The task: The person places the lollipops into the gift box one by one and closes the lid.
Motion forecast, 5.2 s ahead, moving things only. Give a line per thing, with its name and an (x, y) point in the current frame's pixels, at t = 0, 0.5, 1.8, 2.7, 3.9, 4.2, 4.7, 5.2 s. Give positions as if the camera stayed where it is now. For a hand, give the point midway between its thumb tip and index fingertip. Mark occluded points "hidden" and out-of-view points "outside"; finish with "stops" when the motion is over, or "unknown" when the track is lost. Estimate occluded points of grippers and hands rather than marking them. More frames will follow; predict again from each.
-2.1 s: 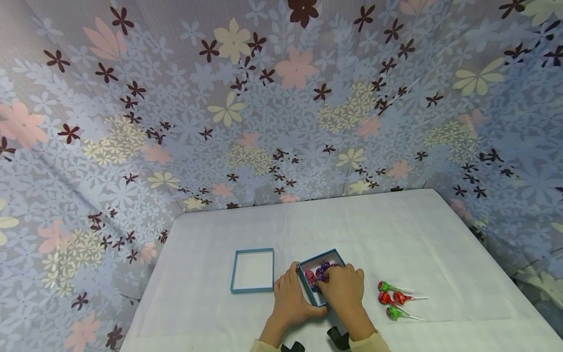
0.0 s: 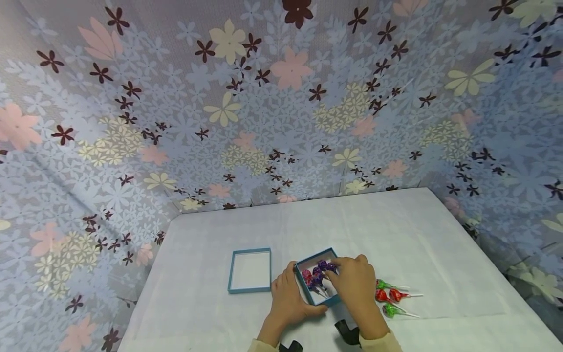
right hand: (335, 265) (342, 265) (362, 268) (380, 286) (384, 291) (387, 292) stops

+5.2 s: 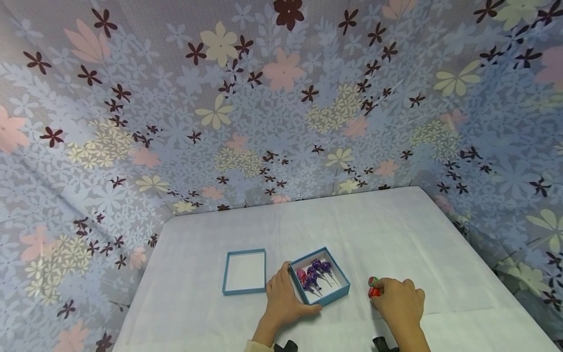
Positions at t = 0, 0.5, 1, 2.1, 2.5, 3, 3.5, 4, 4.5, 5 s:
red lollipop: (375, 292) (374, 290) (369, 283) (359, 272) (354, 271) (348, 271) (339, 267) (327, 265) (320, 263) (318, 265)
right hand: (383, 293) (381, 290) (376, 284) (364, 273) (359, 272) (354, 271) (345, 267) (334, 264) (326, 261) (324, 265)

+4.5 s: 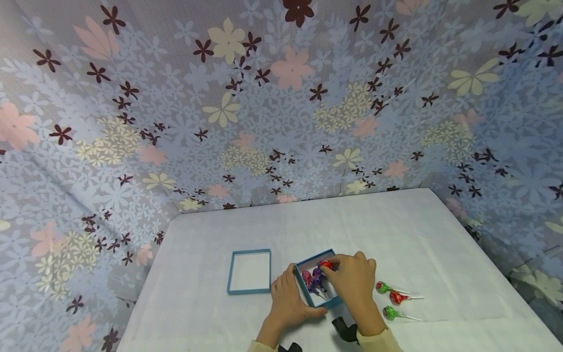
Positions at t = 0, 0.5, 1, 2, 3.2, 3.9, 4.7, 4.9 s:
right hand: (332, 263) (330, 267) (329, 269) (330, 272) (332, 270) (334, 273) (358, 260) (364, 262)

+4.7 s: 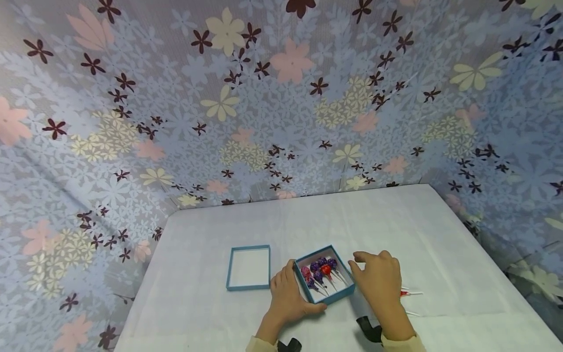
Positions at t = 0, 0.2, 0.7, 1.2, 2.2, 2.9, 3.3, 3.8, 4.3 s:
green lollipop: (382, 283) (382, 283) (382, 283) (382, 283) (382, 283) (382, 283) (381, 282) (380, 276) (372, 261)
right hand: (358, 257) (364, 259) (378, 267) (385, 272) (386, 281) (387, 283) (387, 282) (385, 276) (378, 260)

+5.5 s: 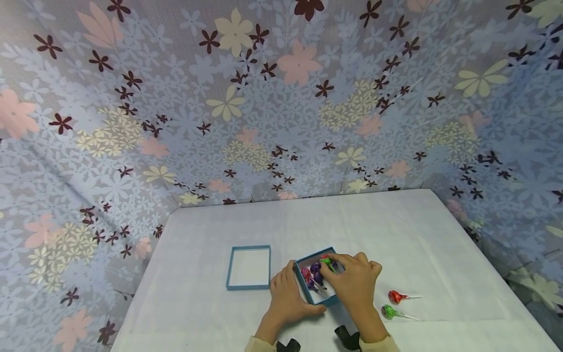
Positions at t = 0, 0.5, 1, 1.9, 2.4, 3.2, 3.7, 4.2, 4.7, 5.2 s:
green lollipop: (326, 261) (323, 265) (321, 269) stops
right hand: (332, 257) (327, 262) (325, 266) (324, 269) (325, 271) (326, 272) (325, 271) (331, 267) (370, 278) (379, 289)

